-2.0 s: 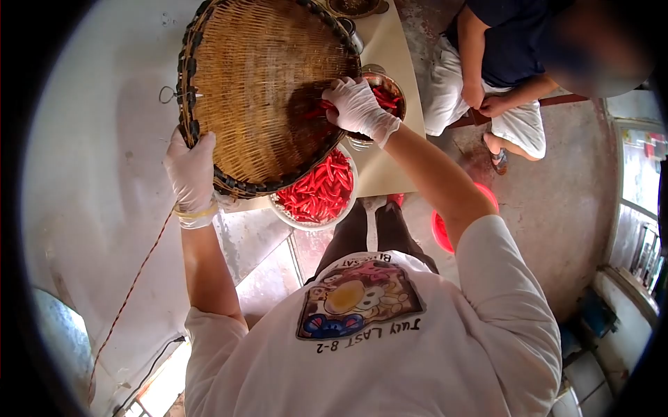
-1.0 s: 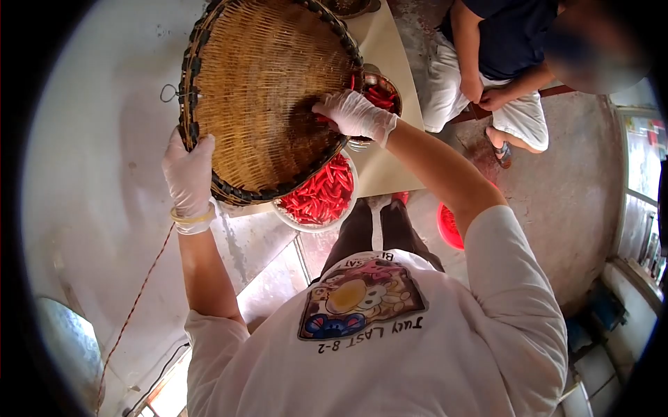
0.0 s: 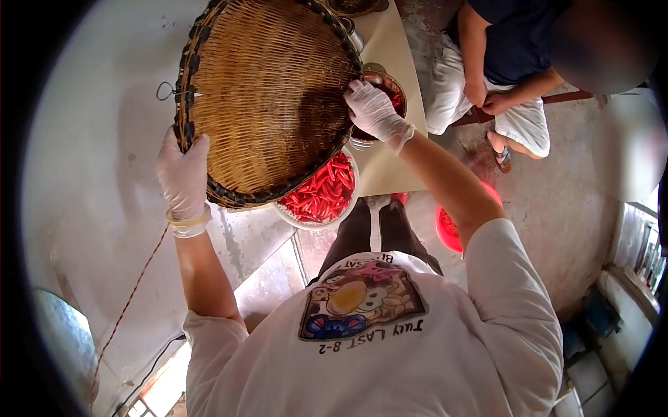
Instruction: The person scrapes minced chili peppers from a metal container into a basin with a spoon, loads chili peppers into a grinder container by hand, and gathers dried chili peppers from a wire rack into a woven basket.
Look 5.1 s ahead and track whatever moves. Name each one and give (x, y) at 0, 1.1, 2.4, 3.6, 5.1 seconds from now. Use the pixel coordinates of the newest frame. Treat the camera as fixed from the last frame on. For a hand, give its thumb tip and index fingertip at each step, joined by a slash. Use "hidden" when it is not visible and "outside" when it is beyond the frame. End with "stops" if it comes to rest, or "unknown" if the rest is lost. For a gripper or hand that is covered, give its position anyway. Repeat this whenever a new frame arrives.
woven bamboo basket: (266, 98) (197, 108) (243, 115) (238, 112) (238, 112)
left hand: (202, 134)/(196, 121) (168, 169)/(172, 163) (237, 152)/(245, 151) (240, 168)/(236, 167) (300, 165)/(292, 137)
right hand: (355, 110)/(351, 100) (371, 146)/(370, 142) (332, 191)/(328, 171) (333, 198)/(346, 172) (296, 169)/(313, 144)

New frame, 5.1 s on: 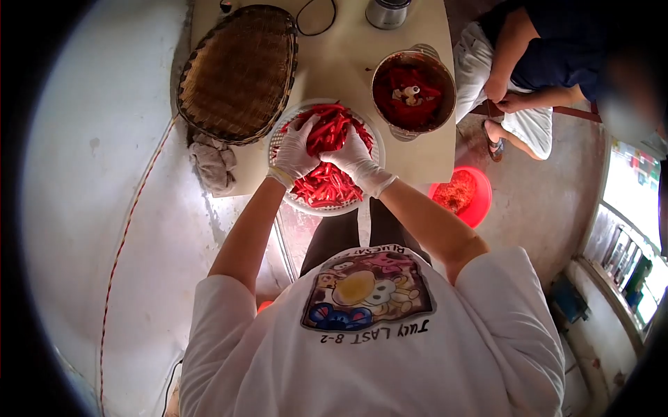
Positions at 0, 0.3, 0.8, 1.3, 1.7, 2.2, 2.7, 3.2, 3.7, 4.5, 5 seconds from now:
handful of red chili peppers: (326, 136) (325, 133) (319, 139) (322, 136) (394, 109) (420, 85) (414, 88) hidden hidden hidden hidden
handful of red chili peppers: hidden hidden hidden hidden hidden hidden hidden hidden hidden (322, 172) (325, 159)
left hand: (323, 151)/(315, 114) (319, 151)/(321, 116) (309, 153)/(311, 120) (312, 159)/(318, 120) (382, 135)/(400, 90) (410, 94)/(411, 61) (391, 106)/(399, 97) (320, 193)/(307, 146) (317, 191)/(316, 145) (317, 186)/(320, 137) (327, 166)/(325, 136)
right hand: (319, 155)/(337, 125) (317, 153)/(330, 125) (312, 162)/(320, 125) (315, 165)/(320, 123) (382, 139)/(389, 96) (422, 80)/(417, 69) (438, 99)/(437, 87) (353, 201)/(337, 168) (339, 192)/(322, 156) (338, 190)/(323, 151) (335, 178)/(332, 139)

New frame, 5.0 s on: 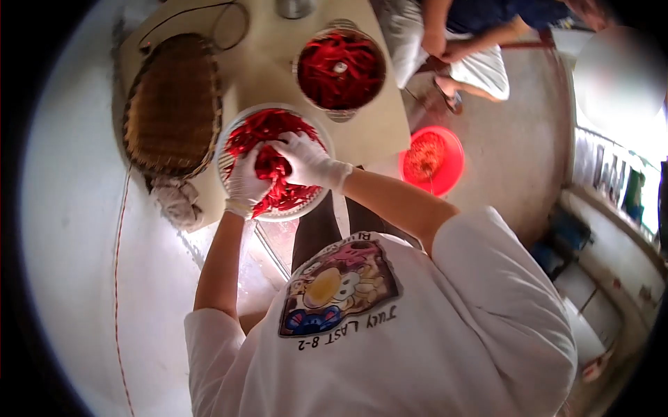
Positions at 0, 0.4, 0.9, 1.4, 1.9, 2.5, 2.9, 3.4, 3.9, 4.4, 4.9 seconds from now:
handful of red chili peppers: (271, 165) (258, 157) (248, 153) (295, 74) (331, 55) (341, 62) hidden hidden hidden hidden hidden
left hand: (276, 171)/(265, 142) (262, 166)/(256, 138) (251, 162)/(247, 137) (288, 84)/(280, 70) (331, 71)/(320, 47) (325, 83)/(329, 49) (324, 90)/(329, 57) (339, 108)/(342, 92) (320, 78)/(330, 50) (324, 94)/(332, 77) (323, 88)/(329, 83)
right hand: (287, 180)/(272, 143) (277, 178)/(272, 145) (266, 175)/(260, 137) (306, 104)/(308, 70) (339, 66)/(326, 33) (374, 72)/(367, 64) (368, 61)/(362, 53) (361, 60)/(348, 46) (355, 92)/(351, 85) (367, 93)/(365, 88) (361, 88)/(360, 76)

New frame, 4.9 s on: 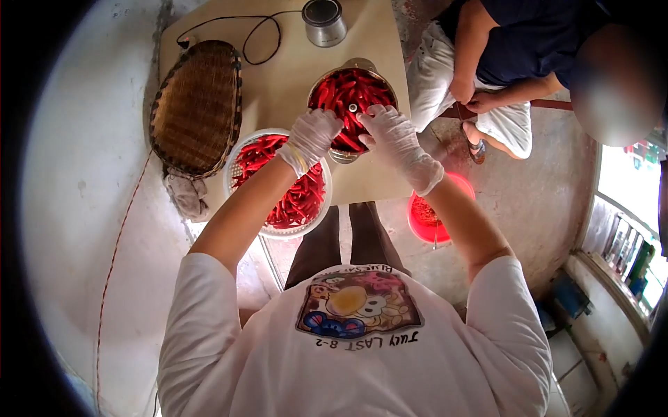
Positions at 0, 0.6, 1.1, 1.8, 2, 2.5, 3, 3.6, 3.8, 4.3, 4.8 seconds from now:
small handful of red chili peppers: hidden hidden hidden (257, 190) (260, 194) (257, 200) (271, 178) (331, 95) (333, 101) hidden hidden
left hand: (329, 128)/(336, 123) (273, 143)/(274, 138) (255, 230)/(242, 208) (252, 200)/(248, 187) (265, 208)/(249, 183) (258, 213)/(239, 184) (261, 198)/(235, 164) (314, 177)/(307, 147) (319, 154)/(314, 129) (331, 118)/(342, 96) (344, 137)/(363, 112)
right hand: (364, 134)/(366, 123) (357, 137)/(356, 125) (274, 214)/(249, 194) (277, 189)/(263, 185) (275, 191)/(270, 188) (264, 206)/(256, 195) (282, 184)/(275, 168) (342, 106)/(338, 87) (351, 106)/(343, 87) (369, 136)/(357, 125) (358, 150)/(343, 146)

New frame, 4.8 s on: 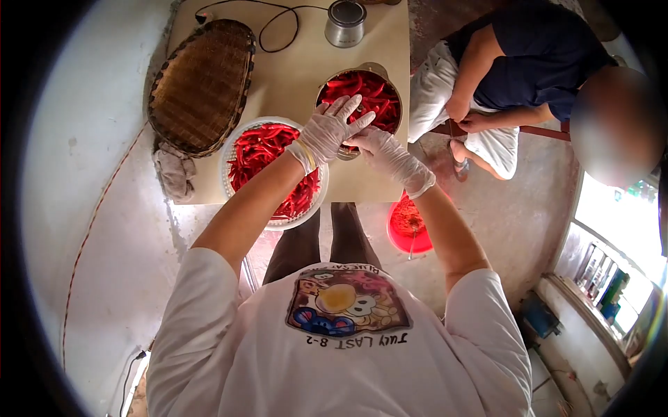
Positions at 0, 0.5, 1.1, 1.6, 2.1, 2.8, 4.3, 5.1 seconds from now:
woven bamboo basket: (201, 88) (201, 88) (201, 88) (201, 88) (201, 88) (201, 86) (246, 323) (226, 350)
left hand: (349, 135)/(373, 113) (339, 129)/(357, 113) (351, 143)/(364, 129) (269, 146)/(275, 133) (192, 160)/(198, 159) (194, 134)/(198, 136) (264, 353)/(265, 350) (246, 365)/(247, 365)
right hand: (360, 148)/(347, 143) (377, 132)/(363, 129) (380, 122)/(376, 119) (374, 110)/(365, 91) (368, 141)/(362, 130) (289, 206)/(282, 189) (381, 257)/(386, 257) (261, 257)/(263, 254)

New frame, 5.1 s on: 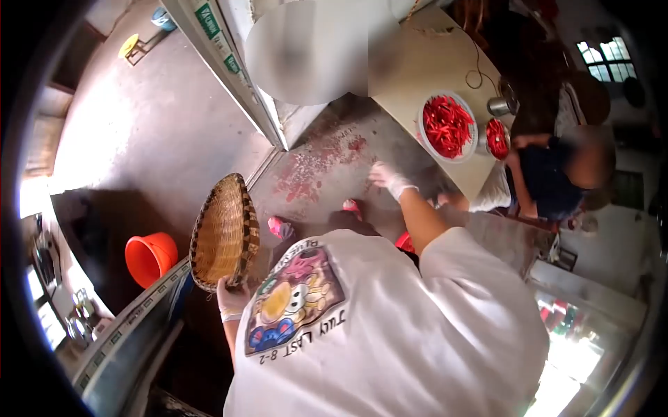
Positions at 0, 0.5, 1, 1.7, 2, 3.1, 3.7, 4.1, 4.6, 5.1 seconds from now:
woven bamboo basket: (224, 234) (181, 204) (132, 170) (86, 163) (73, 149) (51, 134) (44, 148) hidden hidden hidden
left hand: (226, 276)/(230, 276) (183, 244)/(185, 246) (139, 190)/(144, 191) (94, 174)/(94, 175) (79, 162)/(81, 163) (53, 138)/(54, 138) (46, 149)/(47, 150) unknown
right hand: (372, 167)/(371, 168) (434, 151)/(433, 151) (364, 169)/(364, 173) (235, 125)/(237, 129) (157, 63)/(158, 64) (113, 50)/(113, 49) unknown

